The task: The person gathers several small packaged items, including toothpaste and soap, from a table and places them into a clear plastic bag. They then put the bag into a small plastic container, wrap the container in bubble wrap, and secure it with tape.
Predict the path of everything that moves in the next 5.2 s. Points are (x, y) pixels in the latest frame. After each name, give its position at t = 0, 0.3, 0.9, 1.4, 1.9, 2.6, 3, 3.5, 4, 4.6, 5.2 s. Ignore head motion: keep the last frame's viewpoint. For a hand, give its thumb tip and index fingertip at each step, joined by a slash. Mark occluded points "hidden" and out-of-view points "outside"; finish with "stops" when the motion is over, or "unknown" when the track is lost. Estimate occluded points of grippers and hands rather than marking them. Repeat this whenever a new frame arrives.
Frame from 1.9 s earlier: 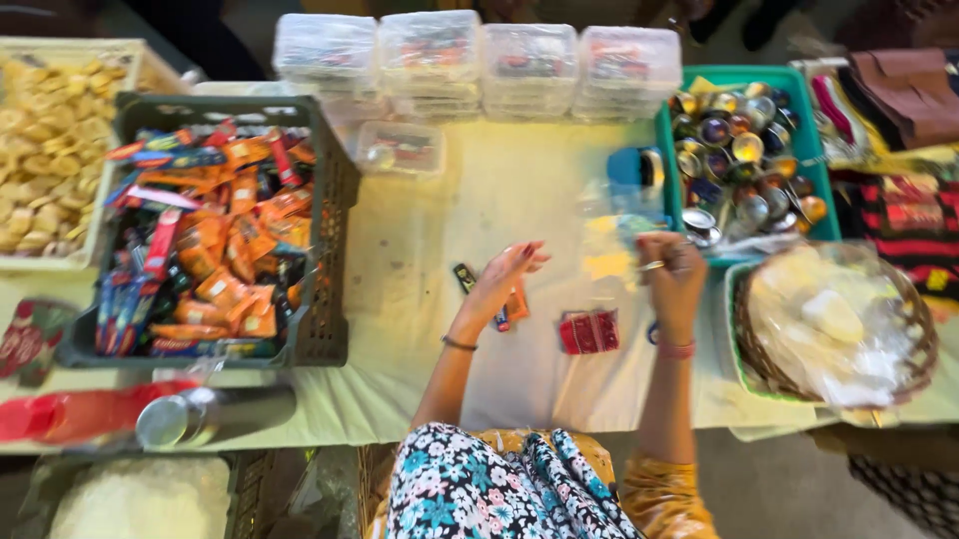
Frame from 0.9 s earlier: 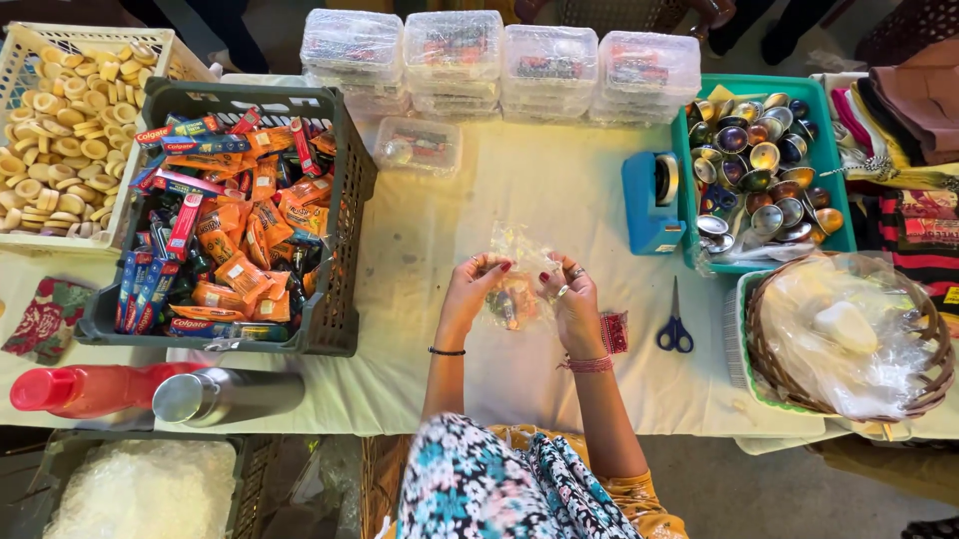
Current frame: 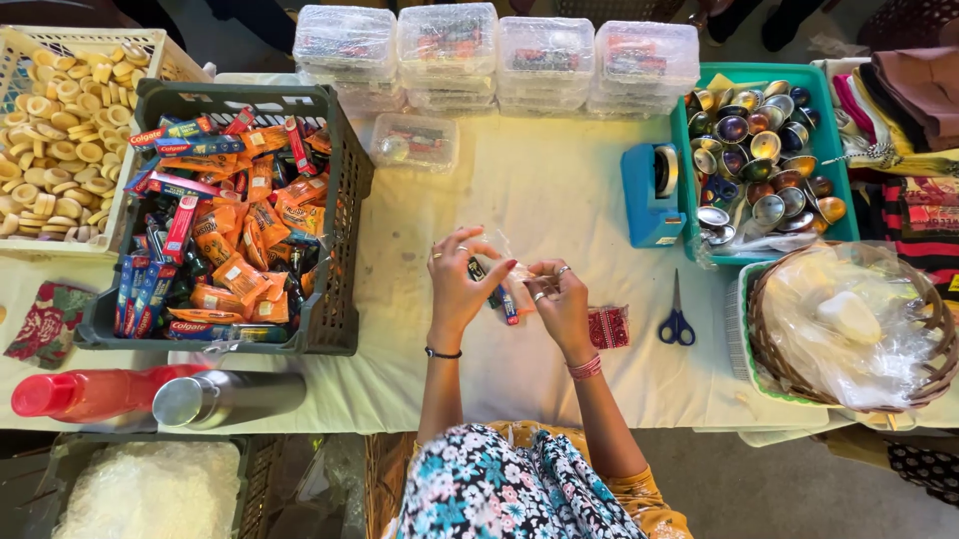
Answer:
small clear plastic bag: (498, 269) (500, 277) (493, 282) (496, 281) (488, 261) (441, 261) (480, 265) (479, 266) (485, 268) (506, 285) (514, 304)
small blue and red toothpaste pack: (508, 307) (508, 307) (508, 307) (508, 307) (508, 307) (515, 297) (555, 243) (545, 258) (546, 263) (532, 282) (518, 285)
left hand: (508, 264)/(493, 257) (487, 250)/(480, 250) (465, 243)/(462, 244) (419, 248)/(435, 232) (465, 244)/(486, 240) (443, 253)/(456, 249) (473, 266)/(478, 263) (482, 267)/(484, 263) (474, 266)/(477, 263) (490, 279)/(504, 278) (522, 299)/(531, 296)
right hand: (531, 278)/(534, 270) (523, 287)/(528, 273) (533, 285)/(522, 285) (550, 273)/(542, 270) (551, 271)/(543, 265) (513, 311)/(526, 307) (575, 267)/(585, 252) (561, 275)/(570, 258) (563, 277)/(569, 262) (549, 283)/(562, 255) (544, 274)/(547, 269)

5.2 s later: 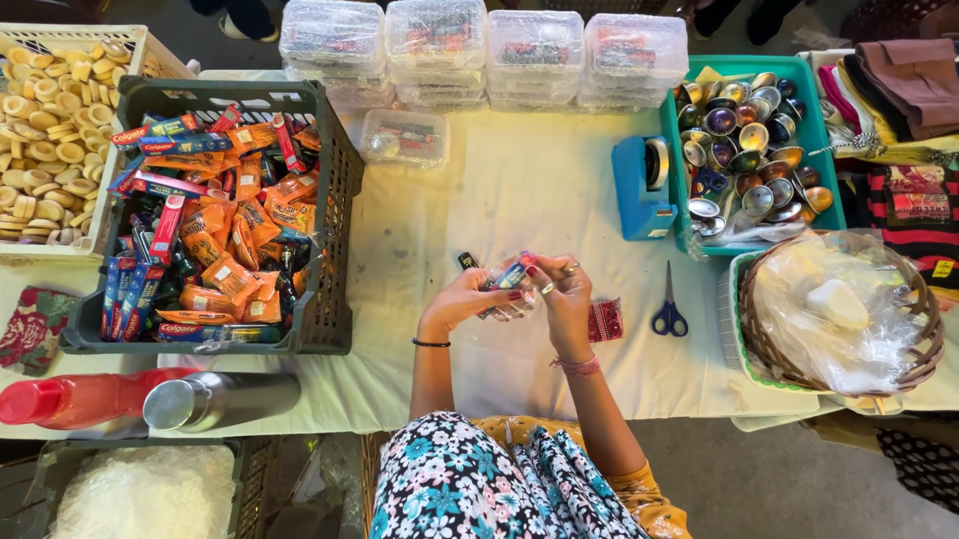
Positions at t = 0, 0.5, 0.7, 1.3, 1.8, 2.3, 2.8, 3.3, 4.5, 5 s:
small clear plastic bag: (506, 299) (495, 313) (484, 299) (458, 284) (461, 286) (479, 292) (487, 300) (497, 302) (512, 273) (508, 269)
small blue and red toothpaste pack: (508, 280) (474, 320) (460, 305) (440, 300) (453, 293) (476, 294) (480, 307) (492, 316) (513, 284) (501, 281)
small dark green bottle: (470, 266) (470, 266) (475, 275) (482, 288) (538, 226) (523, 244) (535, 253) (527, 261) (495, 277) (486, 269)
left hand: (514, 295)/(523, 291) (496, 272)/(508, 267) (486, 283)/(487, 264) (450, 261)/(460, 260) (451, 255)/(471, 259) (476, 263)/(496, 274) (483, 273)/(501, 288) (493, 266)/(517, 263) (462, 242)/(507, 234) (502, 276)/(507, 264)
right hand: (536, 269)/(539, 264) (503, 286)/(502, 275) (528, 268)/(528, 266) (494, 325)/(493, 309) (554, 263)/(558, 243) (556, 276)/(555, 261) (563, 269)/(570, 248) (550, 277)/(557, 259) (527, 278)/(536, 259) (546, 266)/(546, 264)

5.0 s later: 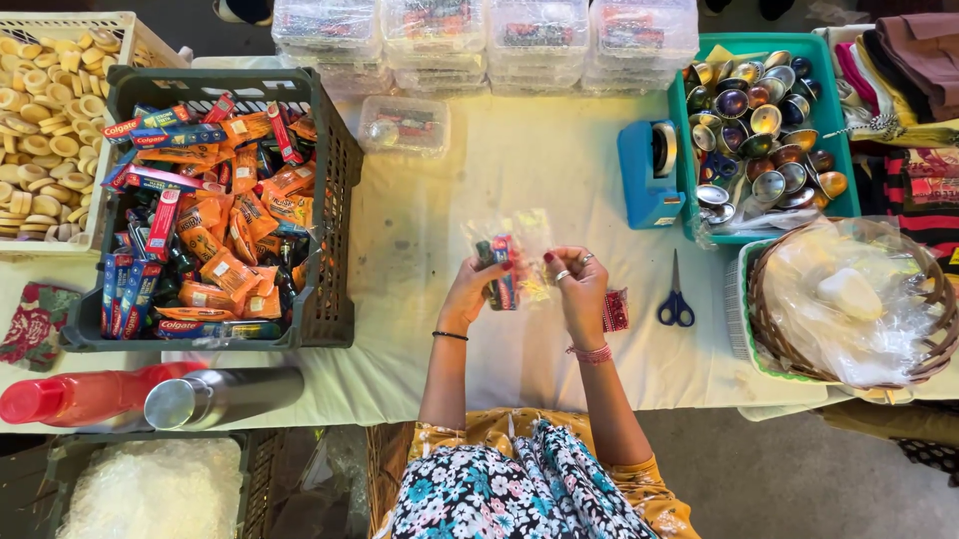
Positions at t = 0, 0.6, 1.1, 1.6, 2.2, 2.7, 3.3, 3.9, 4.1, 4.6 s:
small clear plastic bag: (512, 260) (473, 248) (485, 275) (495, 281) (514, 286) (515, 282) (532, 297) (511, 301) (509, 299) (493, 287)
small blue and red toothpaste pack: (505, 273) (470, 261) (487, 278) (500, 283) (505, 294) (505, 282) (527, 296) (500, 306) (501, 306) (490, 293)
small dark green bottle: (490, 274) (455, 265) (476, 264) (486, 275) (488, 283) (488, 280) (516, 288) (484, 306) (486, 308) (477, 297)
orange soap packet: (521, 275) (521, 275) (591, 248) (552, 263) (530, 294) (526, 293) (547, 316) (521, 316) (519, 312) (511, 297)
left hand: (506, 267)/(512, 255) (477, 252)/(476, 242) (496, 279)/(491, 271) (504, 297)/(492, 287) (503, 300)/(510, 284) (499, 274)/(508, 261) (485, 270)/(486, 245) (487, 269)/(486, 272) (481, 270)/(479, 277) (452, 279)/(455, 274)
right hand: (551, 258)/(552, 255) (529, 303)/(529, 283) (609, 253)/(602, 248) (563, 267)/(565, 247) (545, 274)/(551, 266) (545, 276)/(552, 247) (546, 283)/(544, 273) (552, 285)/(551, 267) (551, 287)/(557, 270) (550, 307)/(554, 295)

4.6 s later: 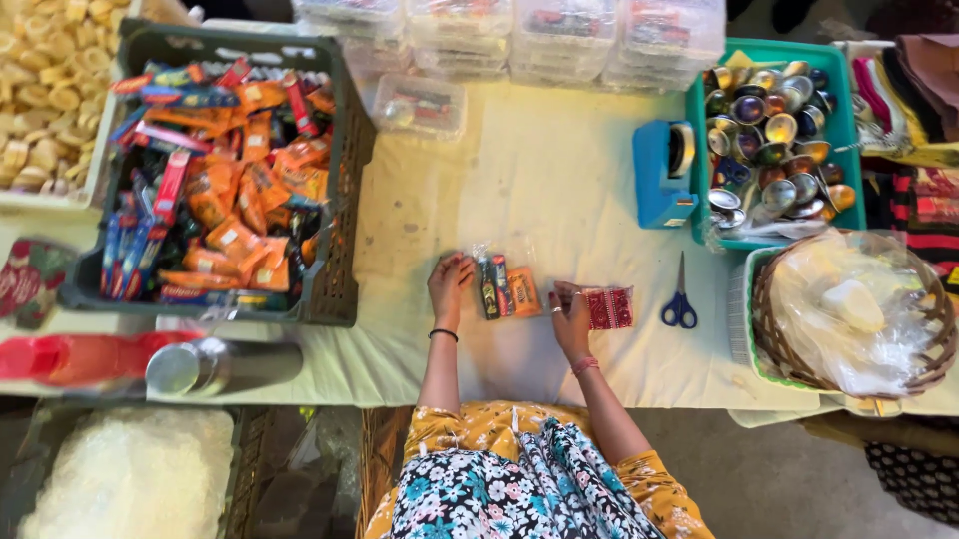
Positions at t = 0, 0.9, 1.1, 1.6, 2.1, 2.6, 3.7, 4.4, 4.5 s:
clear plastic container with hinged lid: hidden hidden hidden hidden hidden (328, 419) (513, 287) (531, 259) (530, 247)
left hand: (456, 259)/(459, 255) (409, 419)/(411, 411) (356, 471)/(359, 463) (369, 417)/(358, 402) (385, 413)/(364, 402) (344, 444)/(336, 434) (485, 303)/(472, 291) (506, 288)/(504, 258) (507, 279)/(502, 254)
right hand: (552, 294)/(557, 283) (541, 335)/(541, 315) (545, 335)/(546, 317) (549, 351)/(554, 330) (549, 351)/(555, 330) (548, 334)/(552, 326) (575, 320)/(556, 309) (588, 238)/(550, 240) (593, 230)/(547, 228)

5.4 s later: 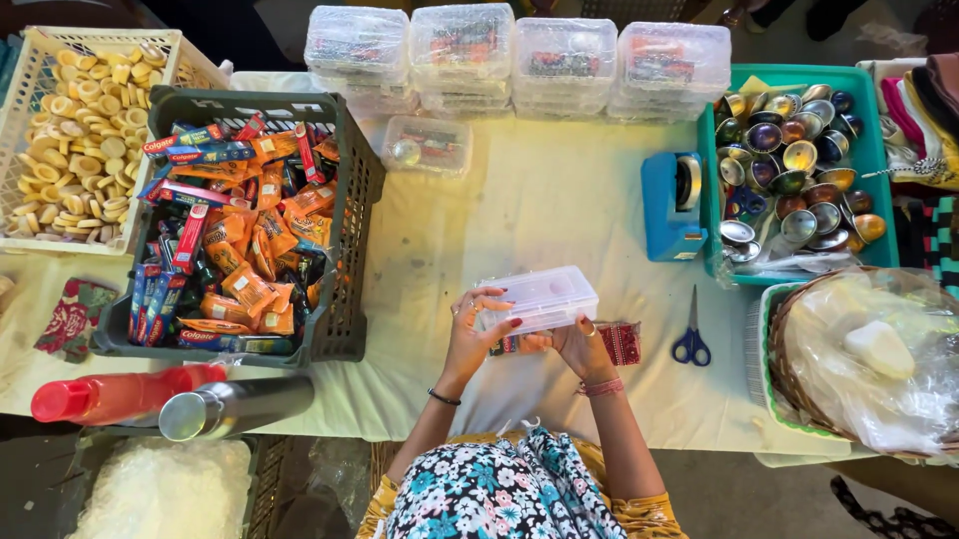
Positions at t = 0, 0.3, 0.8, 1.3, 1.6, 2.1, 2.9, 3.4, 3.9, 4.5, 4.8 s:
small clear plastic bag: (517, 343) (517, 343) (517, 343) (524, 326) (522, 322) (599, 296) (514, 312) (520, 308) (517, 300) (520, 304) (520, 308)
small blue and red toothpaste pack: (507, 324) (507, 324) (507, 324) (510, 329) (511, 332) (593, 295) (511, 306) (520, 303) (519, 298) (523, 301) (523, 305)
small dark green bottle: (495, 327) (495, 327) (495, 327) (498, 331) (499, 333) (584, 288) (501, 303) (508, 299) (507, 292) (513, 293) (513, 299)
orange soap packet: (533, 343) (533, 343) (533, 343) (535, 348) (531, 343) (604, 311) (515, 323) (530, 319) (526, 312) (525, 315) (525, 323)
clear plastic container with hinged lid: (536, 302) (514, 310) (452, 307) (479, 322) (476, 327) (488, 308) (510, 302) (515, 297) (510, 289) (516, 293) (517, 297)
left hand: (518, 324)/(510, 310) (461, 284)/(454, 277) (402, 316)/(423, 313) (436, 326)/(457, 325) (432, 327)/(457, 326) (445, 323)/(459, 314) (474, 302)/(479, 304) (524, 347)/(518, 335) (523, 338)/(525, 333) (514, 339)/(509, 338) (517, 343)/(514, 340)
right hand: (581, 314)/(550, 286) (566, 330)/(533, 293) (550, 321)/(549, 308) (534, 314)/(545, 305) (547, 310)/(547, 309) (637, 302)/(633, 296) (546, 311)/(545, 308) (559, 315)/(567, 289) (549, 323)/(545, 316) (549, 331)/(550, 329) (548, 324)/(546, 311)

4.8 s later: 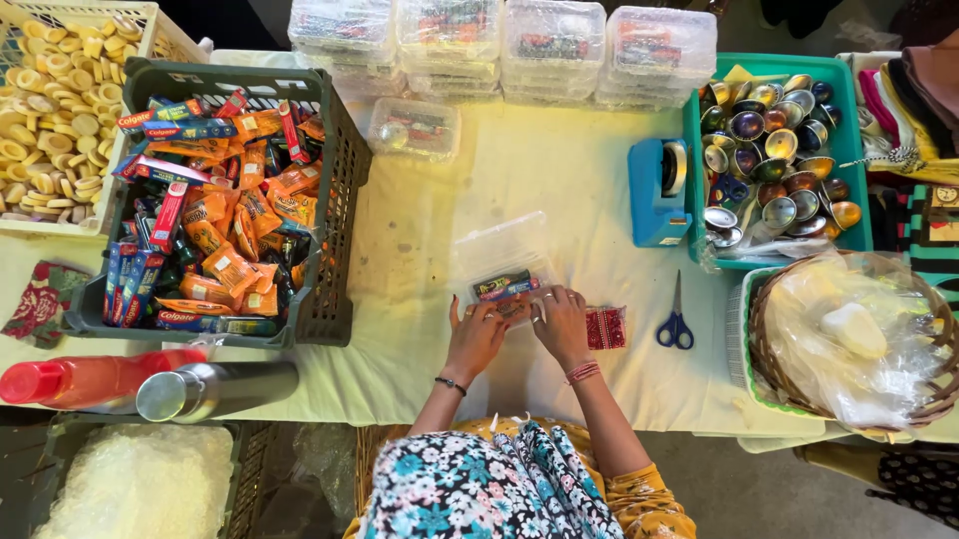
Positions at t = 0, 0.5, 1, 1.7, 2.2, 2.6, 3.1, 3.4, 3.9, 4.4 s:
small dark green bottle: (501, 283) (504, 283) (503, 281) (501, 280) (504, 279) (508, 280) (507, 277) (506, 262) stops
orange soap packet: (512, 307) (514, 307) (513, 309) (513, 307) (510, 308) (511, 309) (511, 304) (498, 288) stops
left hand: (504, 327)/(501, 325) (510, 333)/(503, 306) (512, 330)/(502, 303) (516, 338)/(502, 303) (482, 301)/(474, 277) (478, 274)/(487, 277) (520, 328)/(515, 287) (504, 311)/(498, 273) (478, 343)/(466, 309) (460, 375)/(456, 344)
right hand: (535, 309)/(533, 296) (535, 303)/(535, 285) (525, 308)/(533, 283) (534, 311)/(532, 291) (537, 307)/(531, 292) (567, 286)/(567, 277) (530, 312)/(556, 270) (526, 313)/(554, 272) (522, 313)/(554, 274) (545, 325)/(569, 297)

